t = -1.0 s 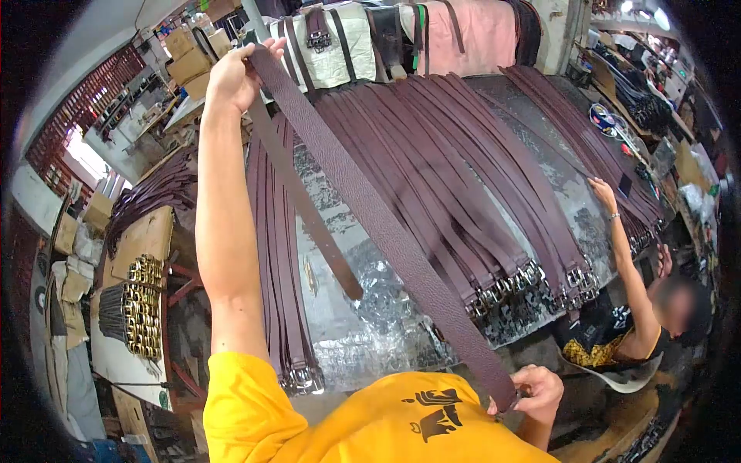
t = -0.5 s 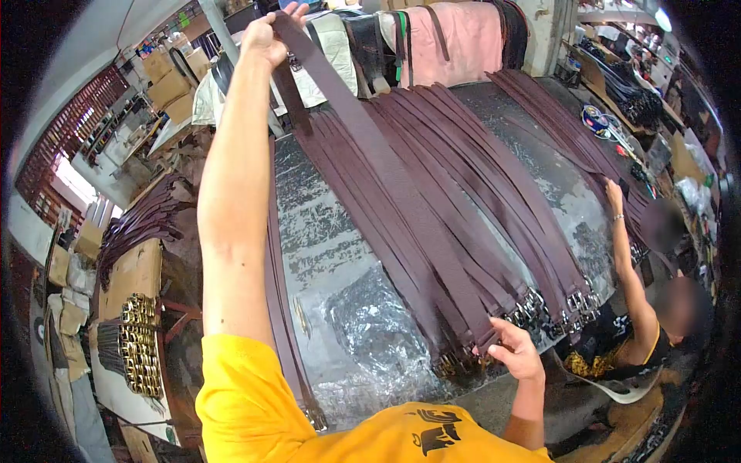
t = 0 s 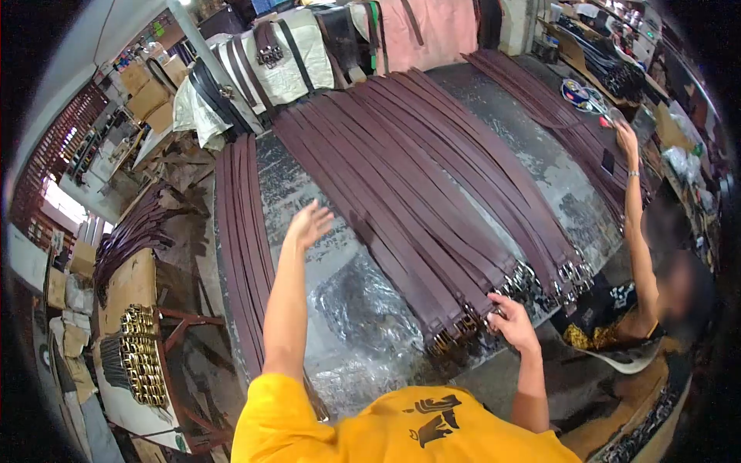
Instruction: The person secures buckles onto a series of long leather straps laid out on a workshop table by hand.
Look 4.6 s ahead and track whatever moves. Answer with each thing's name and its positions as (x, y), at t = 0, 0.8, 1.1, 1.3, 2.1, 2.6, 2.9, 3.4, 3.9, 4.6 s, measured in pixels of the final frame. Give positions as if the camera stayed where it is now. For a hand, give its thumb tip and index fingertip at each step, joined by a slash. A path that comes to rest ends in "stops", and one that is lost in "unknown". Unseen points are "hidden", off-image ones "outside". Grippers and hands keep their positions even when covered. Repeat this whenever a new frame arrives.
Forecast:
brown leather belt with buckle: hidden (259, 323) (259, 323) (260, 328) (285, 332) (282, 325) (276, 319) (273, 320) stops
small black plastic hang tag: hidden hidden hidden (391, 354) (410, 365) (386, 372) (365, 372) (361, 374) (356, 372) (362, 378)
left hand: (315, 200)/(319, 204) (298, 403)/(282, 399) (309, 402)/(291, 402) (302, 400)/(285, 399) (353, 383)/(358, 377) (344, 379)/(350, 378) (339, 380)/(346, 376) (345, 378)/(355, 381) (345, 373)/(356, 373) (341, 369)/(345, 372)
right hand: (489, 317)/(490, 296) (470, 318)/(471, 312) (400, 372)/(404, 357) (388, 359)/(396, 348) (423, 368)/(430, 367) (393, 371)/(380, 373) (373, 382)/(369, 380) (369, 381)/(361, 381) (368, 380)/(362, 379) (371, 377)/(373, 381)

